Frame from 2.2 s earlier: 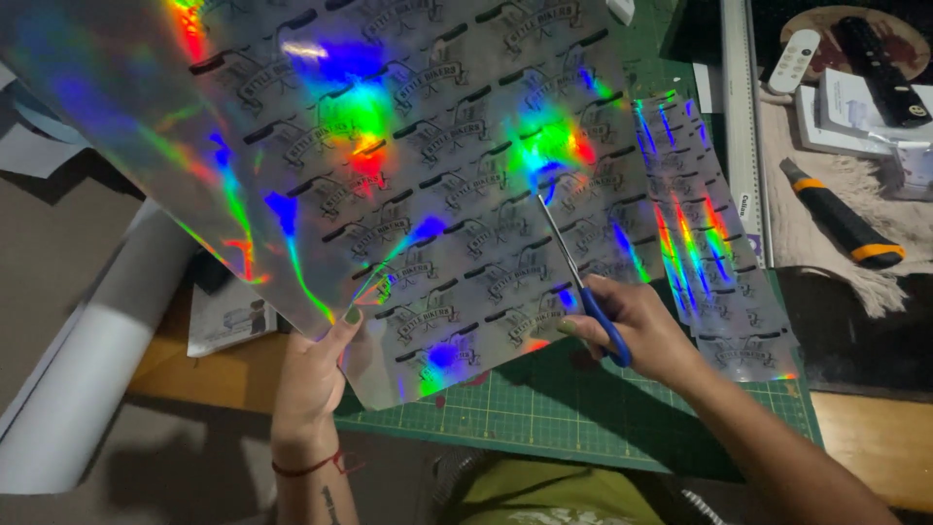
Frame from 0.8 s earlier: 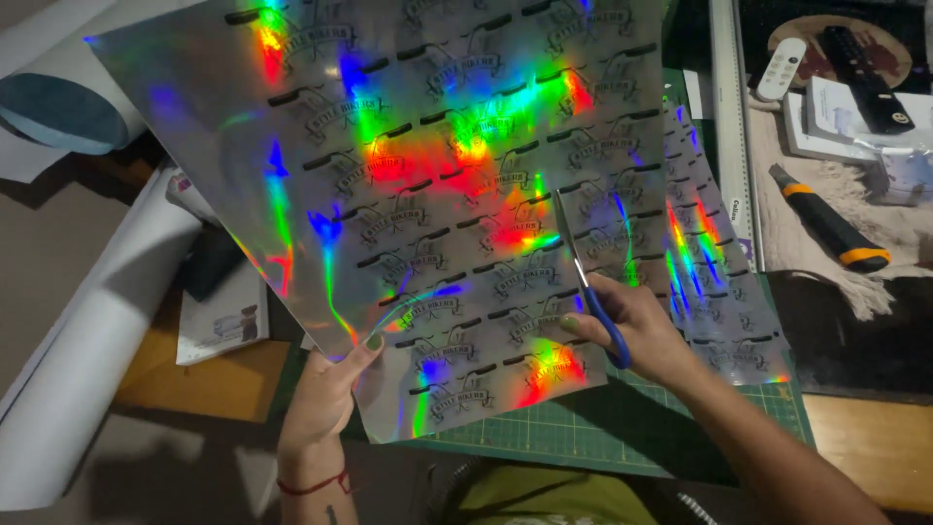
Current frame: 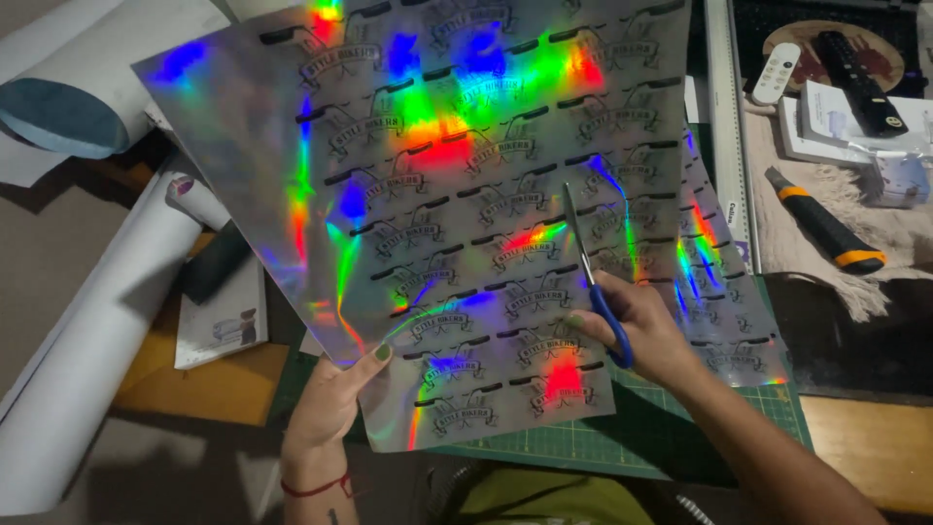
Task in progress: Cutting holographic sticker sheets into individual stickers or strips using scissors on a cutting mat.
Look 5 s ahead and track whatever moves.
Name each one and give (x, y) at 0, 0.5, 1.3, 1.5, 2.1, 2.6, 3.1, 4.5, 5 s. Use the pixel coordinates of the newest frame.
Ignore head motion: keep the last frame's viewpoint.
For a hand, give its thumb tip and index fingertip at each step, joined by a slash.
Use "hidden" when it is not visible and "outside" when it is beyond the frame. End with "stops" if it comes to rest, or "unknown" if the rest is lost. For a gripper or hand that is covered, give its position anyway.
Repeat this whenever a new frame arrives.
blue-handled scissors: (595, 292) (592, 295) (600, 295) (602, 296) (603, 293) (610, 289) (615, 287) (633, 247) (642, 231)
large holographic sticker sheet: (445, 197) (450, 205) (441, 218) (456, 224) (457, 227) (480, 237) (491, 248) (496, 242) (501, 253)
left hand: (383, 347)/(395, 317) (353, 294)/(345, 257) (339, 299)/(335, 262) (344, 311)/(343, 279) (350, 310)/(354, 274) (365, 324)/(377, 299) (376, 324)/(384, 296) (364, 321)/(375, 285) (371, 322)/(389, 299)
right hand: (574, 319)/(589, 326) (566, 328)/(587, 327) (569, 329)/(592, 327) (563, 331)/(587, 324) (570, 328)/(591, 327) (578, 325)/(595, 319) (582, 321)/(594, 306) (589, 281)/(635, 286) (599, 265)/(627, 268)

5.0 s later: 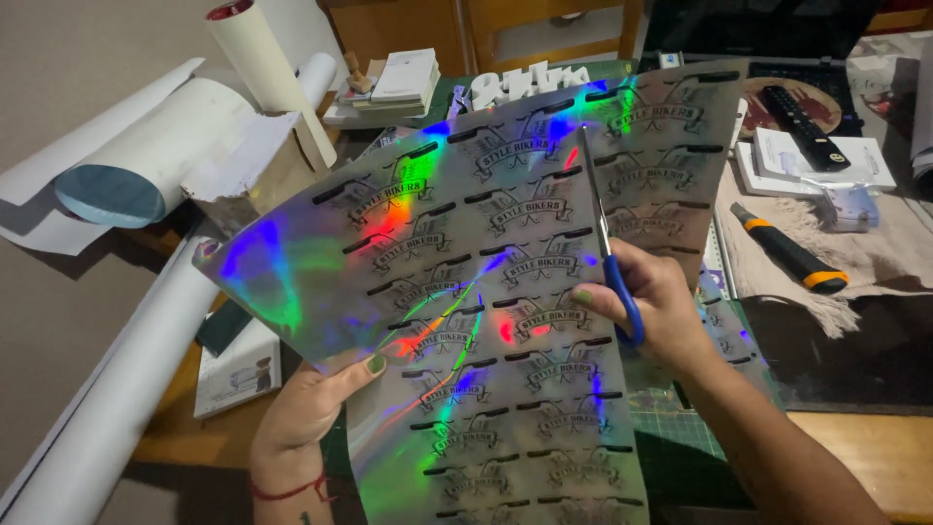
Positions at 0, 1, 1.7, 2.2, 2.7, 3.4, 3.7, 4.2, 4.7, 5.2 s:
blue-handled scissors: (609, 262) (629, 237) (627, 188) (594, 400) (569, 388) (576, 385) (576, 385) (576, 380) (579, 381) (574, 389)
large holographic sticker sheet: (493, 292) (478, 307) (415, 218) (408, 190) (430, 214) (429, 212) (429, 210) (441, 214) (436, 222) (435, 210)
holographic sticker strip: hidden (692, 199) (558, 337) stops
left hand: (377, 359)/(393, 339) (383, 367)/(404, 352) (366, 263)/(360, 241) (314, 199)/(308, 161) (325, 213)/(320, 181) (327, 212)/(317, 180) (332, 217)/(328, 188) (348, 229)/(351, 223) (355, 240)/(323, 273) (358, 237)/(366, 218)
right hand: (575, 294)/(601, 296) (591, 273)/(609, 269) (597, 177)/(602, 196) (588, 439)/(578, 412) (556, 431)/(559, 408) (561, 424)/(569, 414) (559, 424)/(567, 414) (559, 420)/(568, 412) (559, 415)/(564, 408) (561, 426)/(564, 421)

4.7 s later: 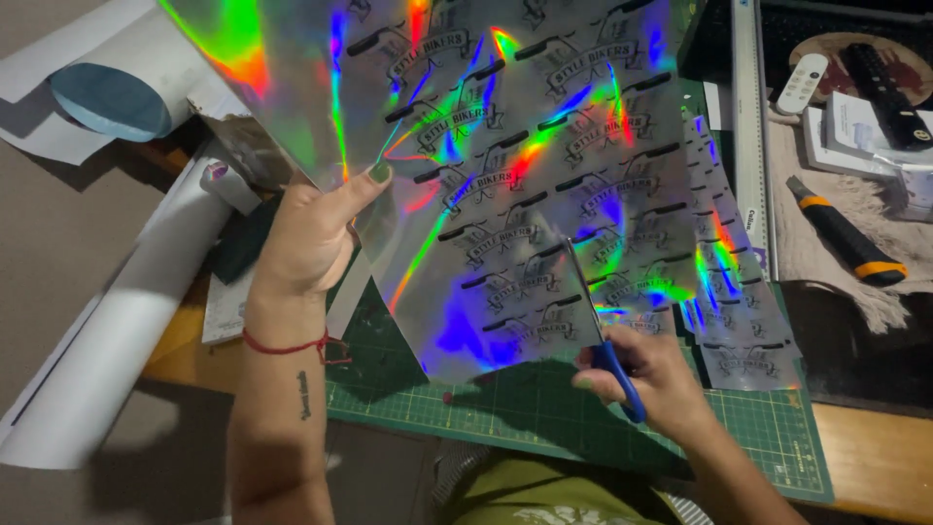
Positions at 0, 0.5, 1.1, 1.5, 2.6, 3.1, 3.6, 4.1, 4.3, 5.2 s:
blue-handled scissors: (605, 347) (599, 355) (590, 339) (587, 332) (599, 329) (606, 320) (608, 306) (594, 299) (598, 292) (607, 292)
large holographic sticker sheet: (474, 160) (475, 146) (475, 166) (476, 167) (484, 170) (515, 185) (533, 194) (516, 180) (522, 182) (531, 197)
left hand: (383, 173)/(346, 206) (388, 169)/(397, 148) (401, 192)/(406, 154) (416, 200)/(422, 171) (423, 204)/(433, 181) (439, 229)/(451, 205) (450, 242)/(460, 214) (442, 246)/(439, 218) (446, 235)/(442, 202) (453, 252)/(453, 210)
right hand: (581, 379)/(585, 372) (583, 391)/(584, 385) (580, 378)/(577, 370) (575, 365)/(570, 361) (573, 354)/(576, 357) (571, 351)/(572, 339) (577, 341)/(575, 327) (558, 328)/(567, 322) (559, 327)/(568, 318) (576, 321)/(585, 313)

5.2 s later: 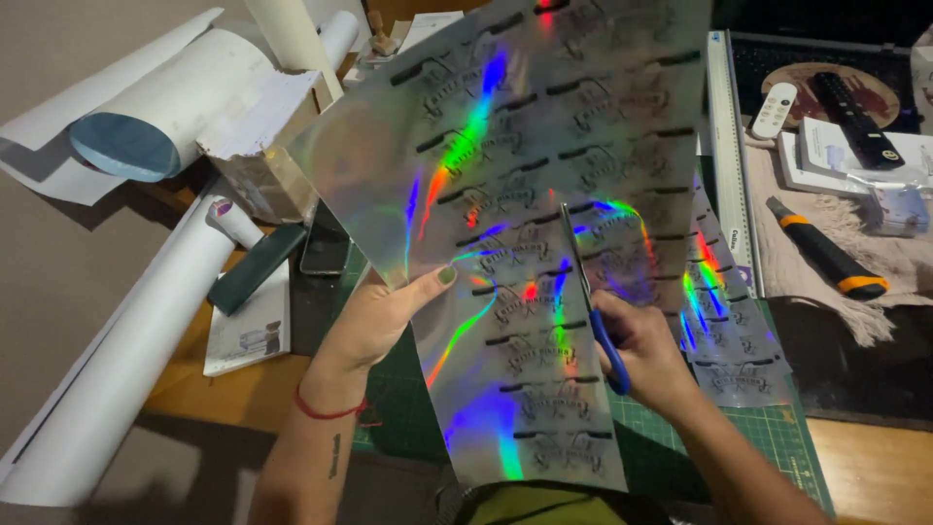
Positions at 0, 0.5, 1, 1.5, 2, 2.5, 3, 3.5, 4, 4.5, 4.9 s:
blue-handled scissors: (595, 314) (604, 317) (608, 303) (609, 283) (613, 277) (620, 268) (628, 250) (643, 234) (650, 222) (630, 173) (652, 215)
large holographic sticker sheet: (518, 226) (528, 231) (536, 235) (533, 233) (540, 236) (548, 250) (548, 263) (546, 278) (526, 293) (519, 246) (560, 189)
holographic sticker strip: hidden hidden hidden hidden hidden hidden hidden hidden (695, 168) (611, 267) (611, 267)
left hand: (445, 280)/(444, 240) (457, 287)/(461, 249) (452, 294)/(457, 257) (453, 296)/(457, 254) (457, 309)/(468, 275) (462, 314)/(476, 289) (468, 318)/(485, 298) (480, 324)/(497, 309) (486, 327)/(501, 318) (495, 235)/(495, 217) (531, 206)/(525, 200)
right hand: (566, 343)/(575, 335) (572, 347)/(580, 339) (582, 334)/(594, 328) (578, 313)/(591, 309) (567, 300)/(573, 294) (577, 295)/(577, 281) (594, 277)/(592, 260) (598, 258)/(600, 242) (603, 248)/(606, 229) (599, 171)/(602, 186) (610, 241)/(628, 217)

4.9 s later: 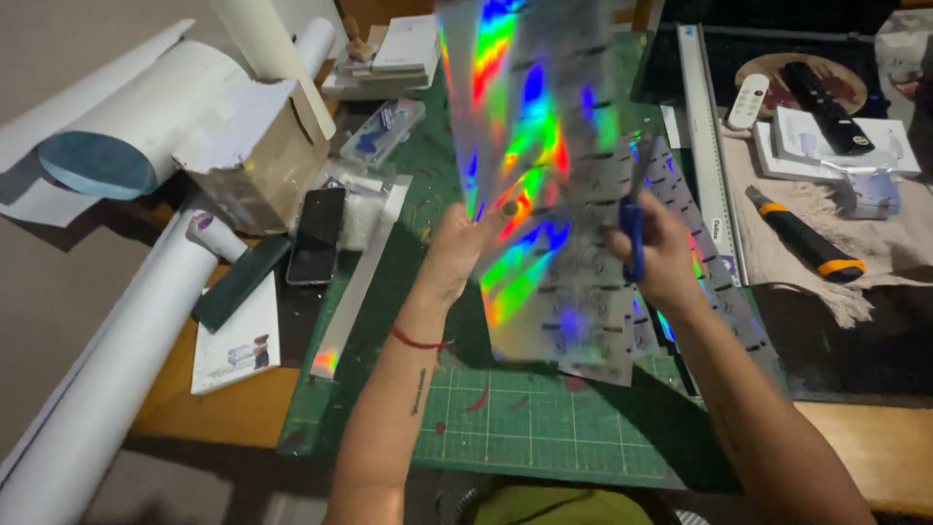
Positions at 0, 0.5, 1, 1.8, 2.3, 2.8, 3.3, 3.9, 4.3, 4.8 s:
blue-handled scissors: (633, 211) (595, 241) (534, 302) (537, 291) (540, 285) (545, 281) (543, 282) (555, 270) (557, 267) (568, 260)
large holographic sticker sheet: (542, 190) (446, 116) (448, 138) (459, 144) (489, 145) (497, 145) (490, 138) (535, 141) (542, 139) (560, 147)
left hand: (514, 208)/(509, 202) (441, 201)/(443, 218) (432, 199)/(438, 214) (438, 204)/(441, 236) (469, 213)/(471, 239) (478, 209)/(467, 255) (475, 211)/(462, 260) (507, 226)/(491, 264) (520, 224)/(515, 268) (543, 235)/(535, 279)
right hand: (594, 239)/(610, 215) (576, 268)/(584, 252) (522, 340)/(525, 322) (521, 324)/(530, 320) (521, 316)/(528, 310) (525, 310)/(534, 308) (524, 313)/(532, 312) (535, 299)/(544, 299) (534, 291)/(542, 298) (541, 280)/(550, 284)

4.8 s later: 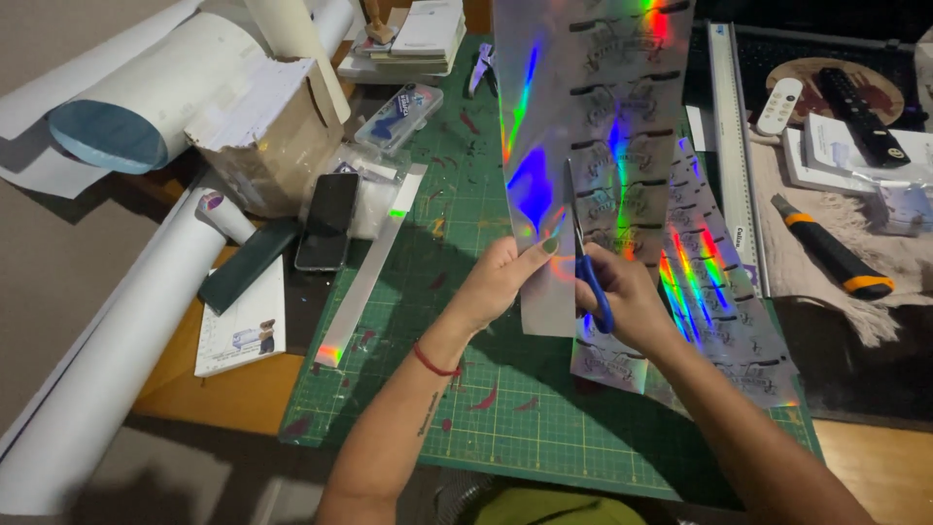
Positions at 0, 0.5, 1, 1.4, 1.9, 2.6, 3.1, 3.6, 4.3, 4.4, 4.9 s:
blue-handled scissors: (585, 262) (580, 265) (549, 293) (555, 292) (562, 286) (572, 275) (581, 268) (591, 261) (585, 231) (585, 229) (610, 221)
large holographic sticker sheet: (586, 146) (565, 149) (515, 163) (519, 170) (528, 168) (559, 170) (571, 180) (583, 186) (585, 178) (582, 176) (603, 190)
left hand: (562, 236)/(550, 281) (544, 232)/(541, 252) (479, 199)/(468, 255) (481, 202)/(470, 258) (497, 206)/(473, 266) (521, 224)/(495, 277) (537, 236)/(513, 280) (542, 241)/(533, 269) (540, 145)/(504, 211) (542, 144)/(504, 209) (579, 159)/(581, 204)
right hand: (556, 282)/(564, 286) (548, 291)/(560, 297) (526, 320)/(531, 306) (525, 312)/(533, 303) (530, 307)/(540, 300) (543, 298)/(555, 298) (548, 292)/(559, 295) (561, 284)/(569, 282) (551, 254)/(555, 244) (550, 252)/(554, 244) (568, 244)/(573, 222)

